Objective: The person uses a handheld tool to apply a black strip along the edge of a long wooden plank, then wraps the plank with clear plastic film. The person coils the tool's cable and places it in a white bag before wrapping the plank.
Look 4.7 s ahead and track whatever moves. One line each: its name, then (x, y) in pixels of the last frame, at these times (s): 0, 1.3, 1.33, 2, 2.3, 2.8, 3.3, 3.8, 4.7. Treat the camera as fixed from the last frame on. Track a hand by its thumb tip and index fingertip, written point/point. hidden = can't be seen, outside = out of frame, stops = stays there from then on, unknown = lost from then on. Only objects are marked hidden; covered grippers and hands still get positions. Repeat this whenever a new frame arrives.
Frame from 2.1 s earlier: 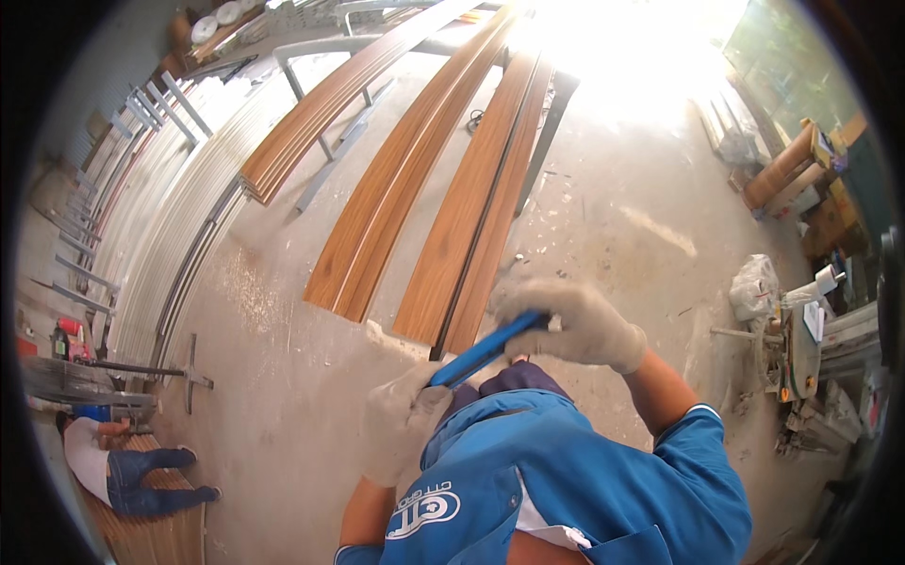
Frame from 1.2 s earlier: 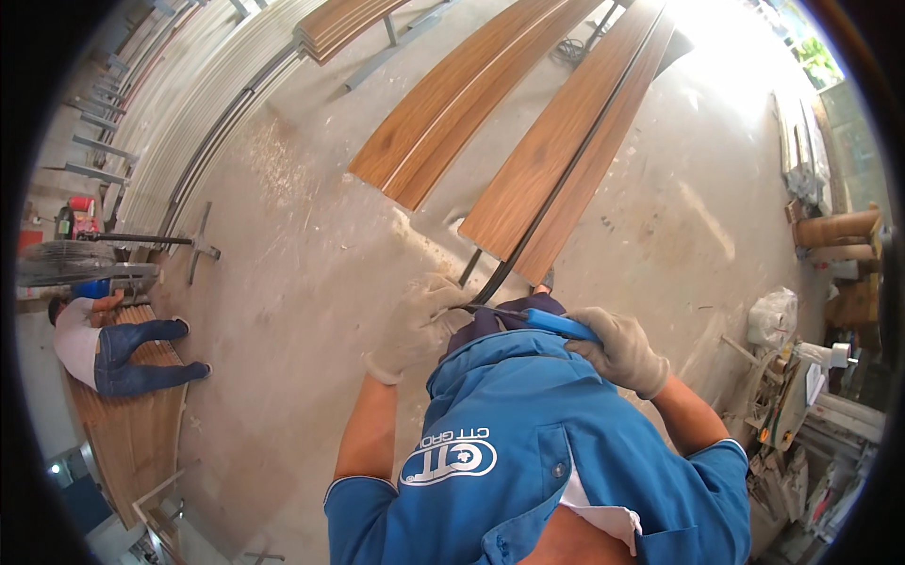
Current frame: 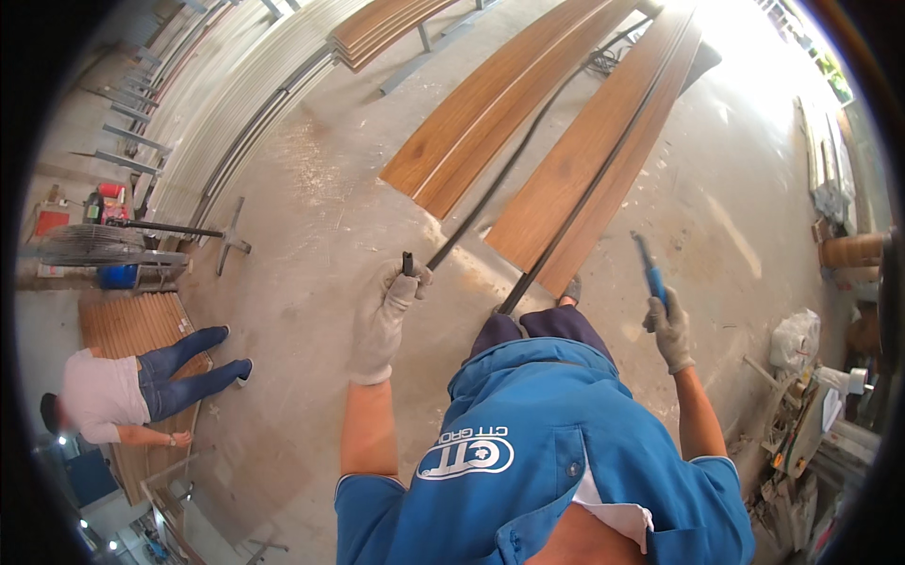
blue utility knife: (652, 274) (722, 41) (725, 41) outside outside outside outside outside (762, 9)
long wooden plank: (492, 102) (492, 102) (492, 102) (576, 12) outside outside outside outside (604, 7)
long black rubber strip: (506, 169) (572, 82) (566, 87) hidden hidden hidden hidden hidden hidden
left hand: (409, 278)/(423, 274) (584, 88)/(576, 86) (576, 94)/(567, 88) (522, 27)/(497, 39) (523, 33)/(494, 47) outside/(524, 17) outside/(553, 8) (576, 37)/(556, 50) outside
right hand: (652, 299)/(653, 296) (708, 48)/(698, 49) (712, 49)/(702, 50) outside outside outside outside outside unknown

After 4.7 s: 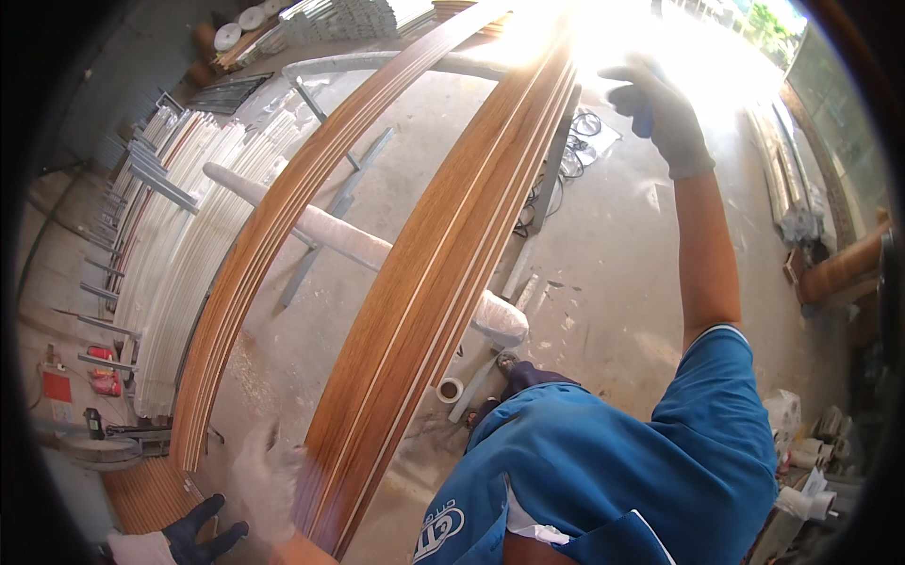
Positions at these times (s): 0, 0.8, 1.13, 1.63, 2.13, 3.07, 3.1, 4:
blue utility knife: (642, 119) (645, 176) (660, 201) (646, 239) (652, 228) (623, 52) (623, 50) outside
long black rubber strip: hidden (444, 107) (444, 115) (444, 123) (444, 130) (557, 29) (551, 28) outside
left hand: (302, 447)/(272, 423) (460, 95)/(451, 106) (479, 104)/(477, 111) (495, 139)/(485, 141) (426, 159)/(411, 162) (612, 48)/(607, 44) (608, 47)/(602, 42) (591, 33)/(580, 44)
right hand: (632, 64)/(617, 65) (647, 170)/(641, 179) (659, 195)/(650, 189) (643, 251)/(638, 243) (644, 249)/(634, 236) (623, 62)/(613, 58) (619, 61)/(609, 58) outside

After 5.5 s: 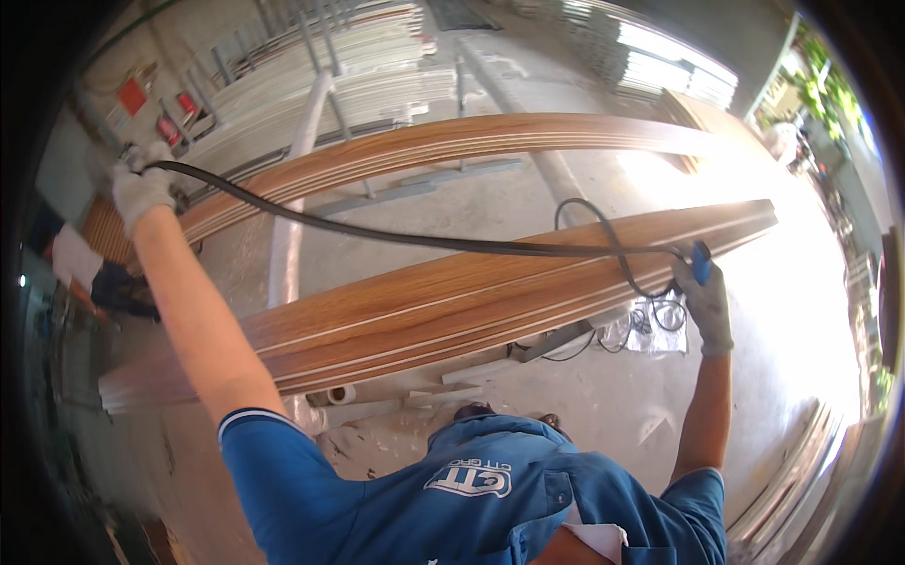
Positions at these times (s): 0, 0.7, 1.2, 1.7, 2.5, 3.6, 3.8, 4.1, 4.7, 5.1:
blue utility knife: (700, 264) (777, 313) (774, 316) (794, 273) (782, 224) (773, 218) (773, 215) (772, 215) (775, 221) (775, 241)
long black rubber strip: (424, 242) (733, 287) (730, 267) (767, 268) (764, 218) (758, 216) (761, 215) (761, 213) (764, 210) (732, 217)
left hand: (117, 149)/(129, 139) (732, 290)/(729, 279) (714, 251)/(704, 239) (759, 274)/(762, 262) (764, 222)/(762, 217) (754, 219)/(757, 211) (758, 216)/(763, 200) (759, 215)/(759, 202) (764, 217)/(756, 199) (731, 222)/(722, 199)
right hand: (676, 261)/(673, 254) (771, 298)/(762, 283) (761, 312)/(758, 308) (789, 265)/(782, 260) (778, 214)/(771, 213) (769, 214)/(763, 210) (768, 210)/(763, 208) (767, 212)/(762, 208) (775, 217)/(770, 216) (779, 241)/(769, 238)

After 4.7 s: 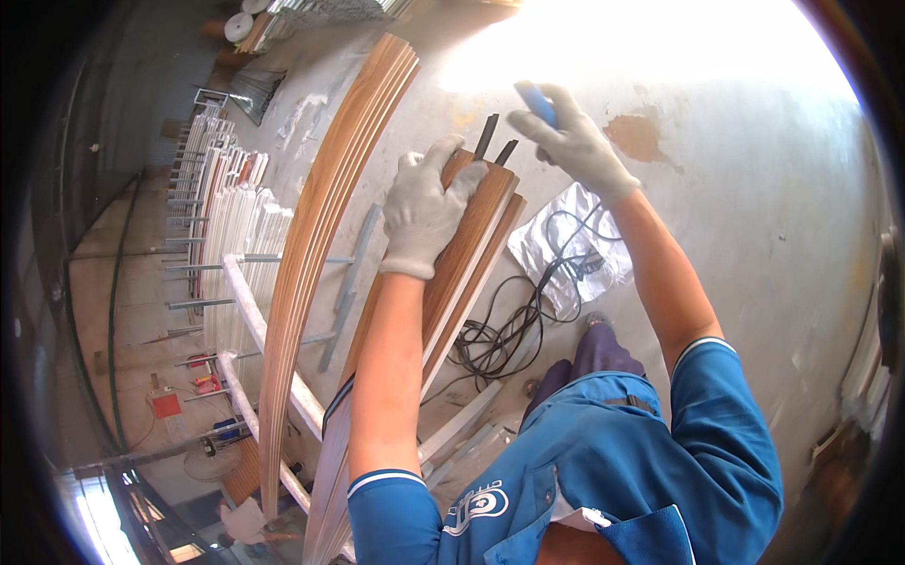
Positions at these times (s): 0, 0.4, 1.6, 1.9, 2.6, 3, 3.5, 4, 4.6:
blue utility knife: (539, 107) (575, 150) (480, 228) (455, 249) (407, 352) (458, 270) (422, 332) (393, 383) (356, 467)
long black rubber strip: (484, 141) (426, 269) (403, 364) (404, 376) (340, 438) (359, 428) (364, 428) (360, 463) (339, 483)
left hand: (482, 174)/(449, 148) (385, 361)/(354, 340) (388, 411)/(376, 409) (388, 406)/(378, 405) (320, 486)/(313, 473) (332, 482)/(328, 479) (343, 493)/(339, 490) (349, 492)/(345, 490) (332, 501)/(332, 491)
right hand: (518, 116)/(527, 100) (573, 160)/(564, 149) (510, 178)/(521, 161) (459, 263)/(479, 248) (410, 365)/(422, 349) (460, 281)/(468, 255) (502, 170)/(511, 151) (392, 393)/(403, 376) (361, 477)/(360, 462)

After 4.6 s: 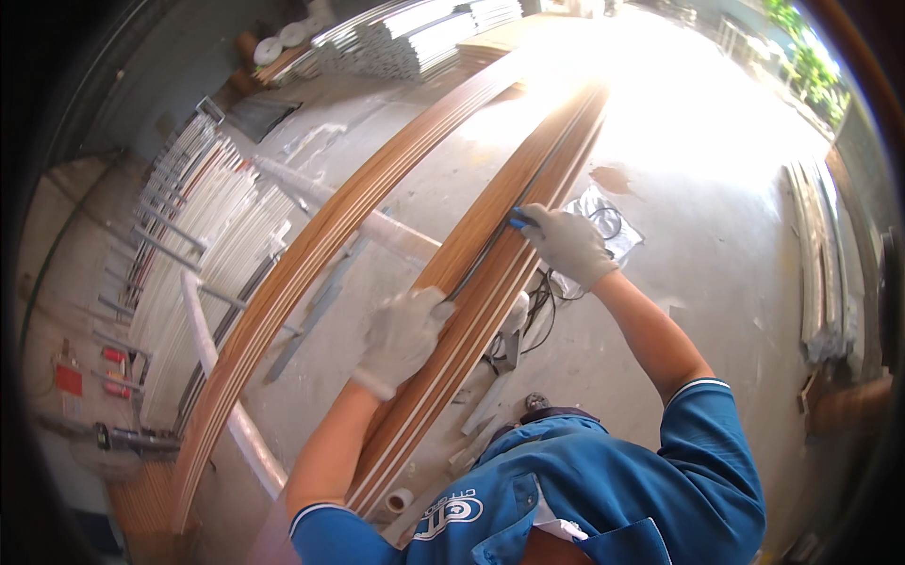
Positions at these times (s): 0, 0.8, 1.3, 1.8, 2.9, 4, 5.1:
blue utility knife: (522, 220) (549, 175) (443, 338) (416, 409) (288, 322) (300, 528) (307, 468)
long black rubber strip: (474, 266) (425, 348) (390, 418) (364, 432) (321, 494) (300, 534) (285, 486)
left hand: (445, 312)/(441, 302) (360, 470)/(344, 474) (373, 455)/(364, 450) (358, 458)/(347, 446) (253, 506)/(253, 498) (159, 545)/(164, 548) (286, 503)/(277, 477)
right hand: (529, 231)/(528, 213) (555, 176)/(560, 168) (446, 351)/(459, 336) (418, 422)/(425, 397) (298, 347)/(303, 335) (291, 538)/(286, 514) (309, 483)/(317, 470)

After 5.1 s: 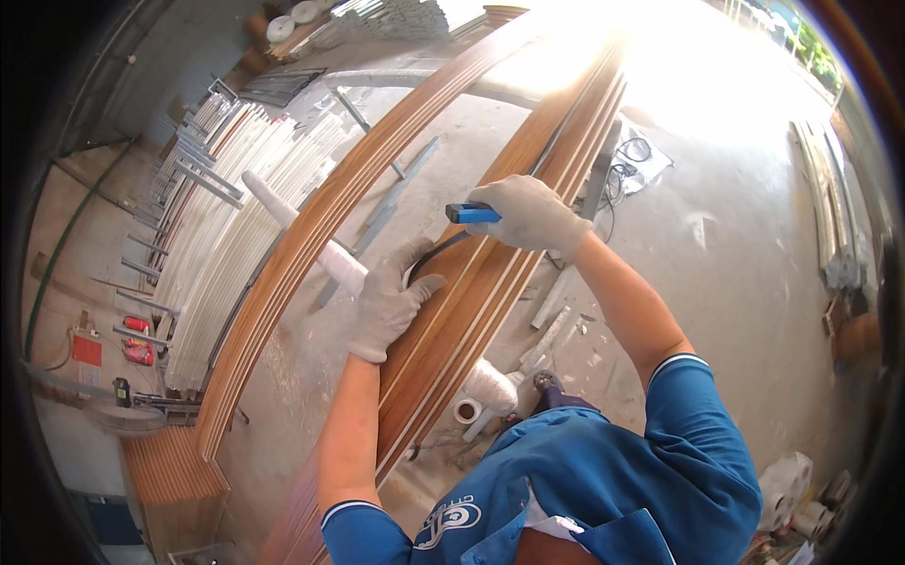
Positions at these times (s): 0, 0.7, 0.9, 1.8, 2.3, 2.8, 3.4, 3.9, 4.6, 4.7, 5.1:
blue utility knife: (474, 213) (583, 139) (590, 120) (583, 119) (580, 119) (518, 214) (480, 277) (481, 273) (481, 275) (480, 273) (418, 372)
long black rubber strip: (436, 250) (492, 252) (497, 249) (487, 271) (486, 269) (478, 270) (371, 365) (363, 413) (379, 425) (378, 426) (365, 456)
left hand: (436, 271)/(424, 244) (454, 324)/(443, 321) (459, 324)/(446, 323) (470, 311)/(459, 306) (458, 317)/(447, 318) (460, 308)/(453, 307) (313, 422)/(299, 403) (313, 486)/(301, 483) (337, 507)/(327, 503) (338, 506)/(329, 503) (344, 499)/(336, 496)
right hand: (475, 230)/(482, 220) (582, 141)/(589, 137) (591, 121)/(595, 120) (514, 144)/(528, 116) (577, 114)/(587, 119) (522, 227)/(531, 216) (489, 287)/(493, 266) (489, 283)/(494, 260) (486, 283)/(494, 261) (485, 283)/(493, 262) (423, 388)/(436, 369)

